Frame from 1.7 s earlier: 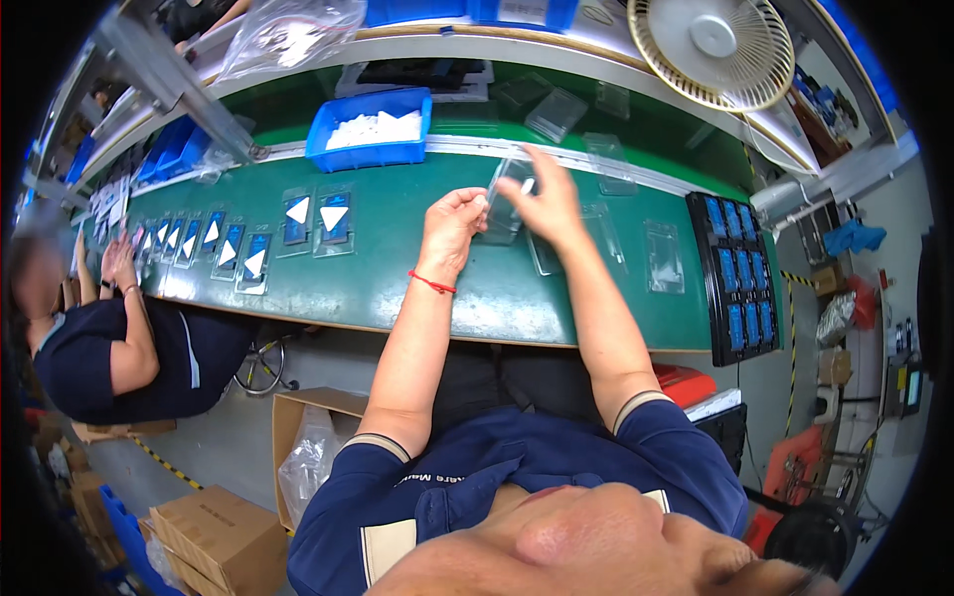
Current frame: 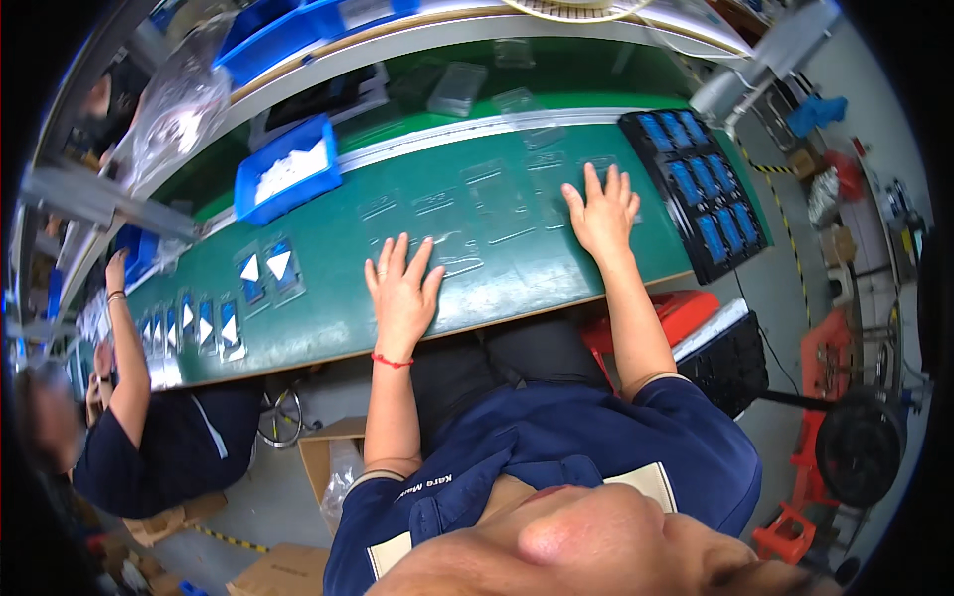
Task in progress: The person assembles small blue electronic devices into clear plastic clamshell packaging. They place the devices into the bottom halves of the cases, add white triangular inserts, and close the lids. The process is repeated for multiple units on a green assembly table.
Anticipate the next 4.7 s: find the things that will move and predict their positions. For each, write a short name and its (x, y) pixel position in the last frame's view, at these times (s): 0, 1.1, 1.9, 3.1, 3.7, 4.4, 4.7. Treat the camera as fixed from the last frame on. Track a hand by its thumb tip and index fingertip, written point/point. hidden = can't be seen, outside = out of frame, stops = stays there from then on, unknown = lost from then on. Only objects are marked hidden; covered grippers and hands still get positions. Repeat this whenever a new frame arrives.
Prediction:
clear plastic clamshell tray: (385, 223) (389, 244) stops
blue phone battery: hidden hidden hidden hidden (443, 285) (366, 258) (369, 262)
blue phone battery: hidden hidden hidden hidden (431, 296) (336, 321) (340, 319)
left hand: (439, 271)/(426, 242) (424, 270)/(408, 247) (422, 272)/(408, 251) (422, 268)/(410, 253) (483, 283)/(490, 247) (392, 307)/(382, 278) (393, 303)/(387, 280)
right hand: (553, 194)/(578, 165) (725, 217)/(736, 216) (693, 234)/(713, 225) (668, 179)/(690, 168) (474, 255)/(472, 249) (394, 245)/(395, 217) (400, 249)/(397, 227)

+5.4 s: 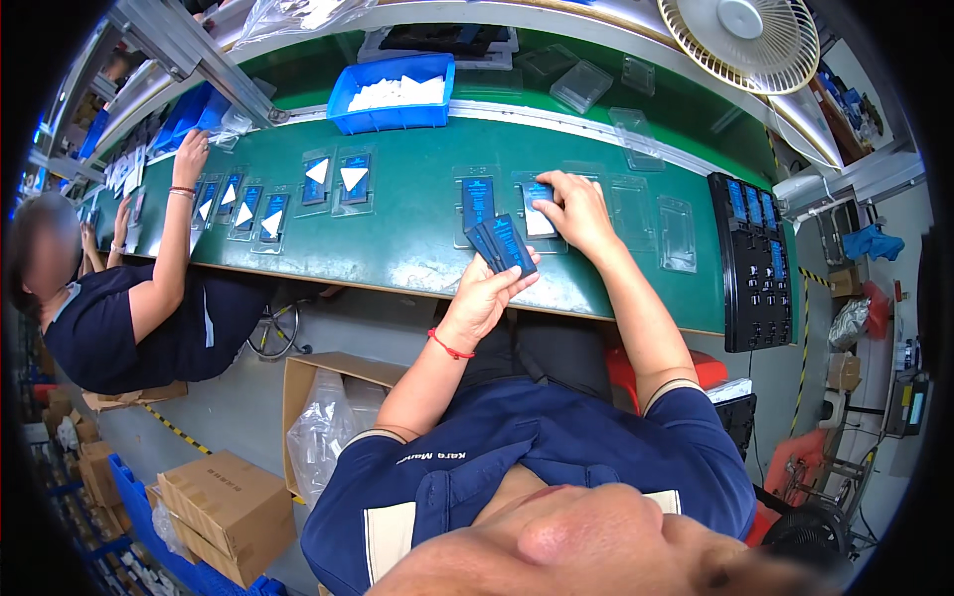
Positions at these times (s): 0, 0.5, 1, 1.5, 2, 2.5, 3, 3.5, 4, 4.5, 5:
clear plastic clamshell tray: (540, 213) (546, 223) (556, 230) stops
clear plastic clamshell tray: (581, 182) (581, 182) (581, 182) (587, 219) (550, 205) stops
clear plastic clamshell tray: (630, 209) (630, 209) (630, 209) (630, 209) (630, 209) (630, 227) (608, 231) (610, 228) (611, 224) (620, 223) (619, 225)
blue phone battery: (538, 209) (549, 219) (556, 228) stops
blue phone battery: (508, 246) (513, 242) (597, 203) (585, 219) (552, 204) stops
blue phone battery: (495, 247) (495, 248) (519, 249) (519, 243) (598, 230) (627, 225) (606, 231) (608, 228) (609, 224) (618, 222) (616, 222)
blue phone battery: (484, 250) (484, 253) (505, 248) (508, 248) (548, 249) (591, 252) (586, 235) (590, 229) (593, 222) (604, 231) (687, 237)
left hand: (518, 266)/(515, 236) (520, 264)/(514, 240) (533, 267)/(530, 242) (531, 262)/(528, 236) (566, 262)/(560, 237) (597, 268)/(593, 242) (590, 257)/(583, 227) (593, 253)/(587, 223) (596, 246)/(590, 218) (597, 252)/(577, 201) (632, 281)/(628, 230)
right hand: (539, 204)/(544, 182) (539, 218)/(544, 196) (602, 199)/(606, 174) (589, 219)/(590, 196) (607, 229)/(611, 195) (629, 221)/(628, 204) (613, 233)/(606, 210) (610, 235)/(612, 203) (609, 233)/(609, 206) (610, 236)/(621, 215) (675, 233)/(688, 211)

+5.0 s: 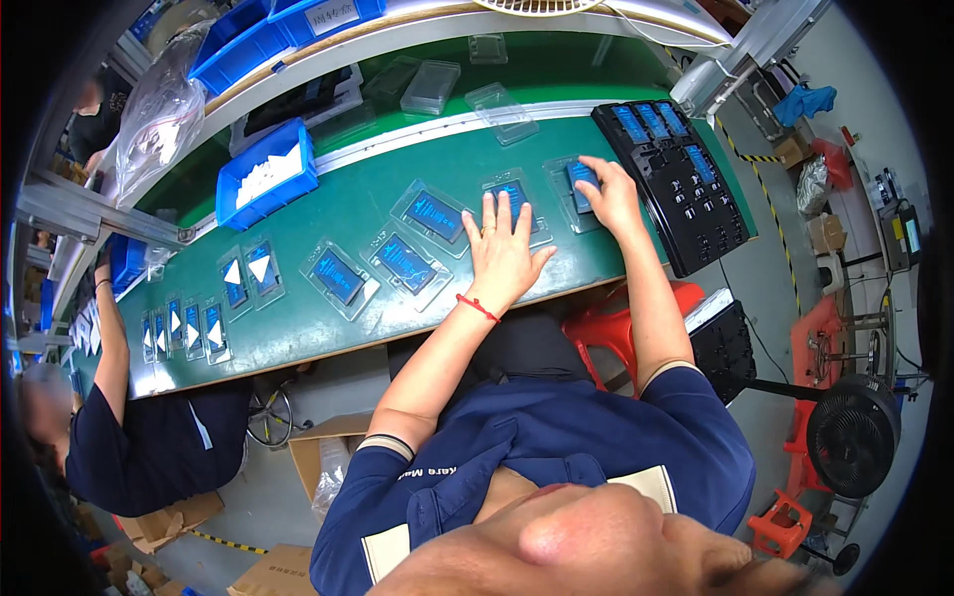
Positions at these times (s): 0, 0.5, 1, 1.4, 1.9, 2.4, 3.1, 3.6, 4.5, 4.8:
clear plastic clamshell tray: (338, 279) (338, 279) (338, 279) (338, 279) (325, 266) (338, 238) (329, 250) stops
clear plastic clamshell tray: (405, 265) (405, 265) (405, 265) (405, 265) (368, 266) (374, 254) stops
clear plastic clamshell tray: (434, 218) (434, 218) (434, 218) (451, 221) (422, 236) stops
clear plastic clamshell tray: (511, 206) (504, 210) (503, 210) (506, 210) (474, 225) stops
clear plastic clamshell tray: (578, 194) (566, 218) (566, 231) (555, 213) (524, 214) (521, 206) stops
blue phone battery: (337, 277) (337, 277) (337, 277) (337, 277) (323, 264) (334, 233) (327, 249) stops
blue phone battery: (405, 264) (405, 264) (405, 264) (405, 264) (368, 264) (372, 251) stops
blue phone battery: (435, 216) (435, 216) (435, 216) (451, 220) (422, 233) stops
blue phone battery: (510, 203) (503, 207) (503, 209) (506, 210) (474, 222) stops
blue phone battery: (583, 186) (568, 214) (566, 226) (555, 209) (521, 212) (519, 204) stops
white triangular insert: hidden hidden hidden hidden hidden hidden hidden (292, 203) (330, 250) (330, 250)
white triangular insert: hidden hidden hidden hidden hidden hidden hidden hidden (338, 268) (371, 256)
left hand: (551, 251)/(526, 205) (554, 252)/(520, 206) (554, 250)/(526, 206) (531, 257)/(506, 221) (418, 277)/(365, 247) (356, 219)/(317, 191) (265, 173)/(257, 178) (297, 209)/(298, 201) (344, 271)/(338, 264) (372, 261)/(373, 251)
right hand: (580, 184)/(584, 157) (570, 217)/(563, 196) (567, 237)/(564, 215) (548, 226)/(558, 195) (514, 269)/(514, 188) (516, 262)/(518, 184) (513, 264)/(512, 187) (434, 210)/(437, 160) (373, 246)/(376, 241) (390, 252)/(387, 242)

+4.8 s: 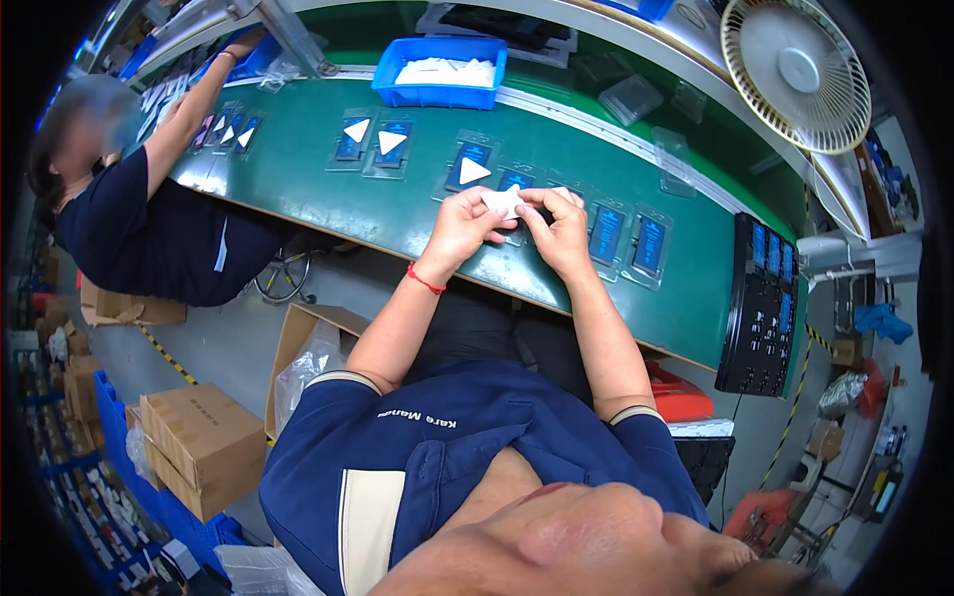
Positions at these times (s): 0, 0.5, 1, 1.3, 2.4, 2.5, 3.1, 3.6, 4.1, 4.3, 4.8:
clear plastic clamshell tray: (468, 170) (468, 170) (468, 170) (468, 170) (468, 170) (468, 170) (468, 170) (468, 170) (448, 160) (418, 155) (336, 139)
clear plastic clamshell tray: (513, 197) (513, 197) (513, 197) (513, 197) (513, 197) (513, 197) (510, 193) (510, 198) (490, 192) (458, 181) (366, 155)
clear plastic clamshell tray: (562, 209) (562, 209) (562, 209) (562, 209) (562, 209) (562, 209) (562, 209) (562, 209) (531, 211) (498, 197) (400, 160)
clear plastic clamshell tray: (604, 238) (604, 238) (604, 238) (604, 238) (604, 238) (604, 238) (604, 238) (604, 238) (578, 238) (545, 222) (440, 176)
clear plastic clamshell tray: (647, 249) (647, 249) (647, 249) (647, 249) (647, 249) (647, 249) (646, 244) (648, 245) (627, 242) (595, 226) (491, 187)
blue phone battery: (468, 167) (468, 167) (468, 167) (468, 167) (468, 167) (468, 167) (468, 167) (468, 167) (447, 157) (418, 151) (338, 136)
blue phone battery: (514, 191) (514, 191) (514, 191) (514, 191) (514, 191) (514, 191) (512, 188) (513, 196) (490, 189) (458, 178) (368, 152)
blue phone battery: (562, 214) (562, 214) (562, 214) (562, 214) (562, 214) (562, 214) (562, 214) (562, 214) (532, 208) (498, 193) (402, 157)
blue phone battery: (605, 235) (605, 235) (605, 235) (605, 235) (605, 235) (605, 235) (605, 235) (605, 235) (579, 235) (545, 218) (442, 175)
blue phone battery: (648, 246) (648, 246) (648, 246) (648, 246) (648, 246) (648, 246) (649, 242) (650, 243) (627, 239) (595, 223) (493, 184)
white triangular insert: (473, 171) (473, 171) (473, 171) (473, 171) (473, 171) (473, 171) (473, 171) (473, 171) (453, 163) (423, 159) (341, 139)
white triangular insert: (505, 201) (511, 199) (511, 199) (511, 199) (511, 199) (511, 199) hidden hidden (492, 196) (460, 182) (366, 153)
white triangular insert: hidden (540, 217) (554, 216) (554, 216) (554, 216) (554, 216) (554, 216) (554, 216) (528, 211) (496, 194) (397, 159)
white triangular insert: hidden hidden (602, 236) (602, 236) (601, 236) (601, 236) (601, 236) (601, 236) (577, 232) (544, 216) (439, 173)
white triangular insert: hidden hidden hidden (470, 73) (649, 242) (643, 243) (644, 244) (647, 248) (619, 246) (587, 234) (476, 195)
left hand: (500, 206)/(504, 197) (541, 222)/(538, 219) (474, 85)/(461, 65) (471, 78)/(465, 68) (508, 106)/(507, 102) (466, 66)/(465, 55) (568, 217)/(571, 199) (538, 211)/(537, 191) (492, 183)/(444, 143) (460, 171)/(416, 139) (362, 145)/(335, 125)
right hand: (523, 209)/(525, 199) (555, 217)/(559, 210) (603, 239)/(618, 224) (606, 242)/(615, 231) (647, 240)/(659, 230) (646, 243)/(663, 231) (619, 280)/(639, 254) (643, 263)/(667, 228) (577, 295)/(598, 221) (549, 271)/(562, 212) (442, 222)/(458, 170)

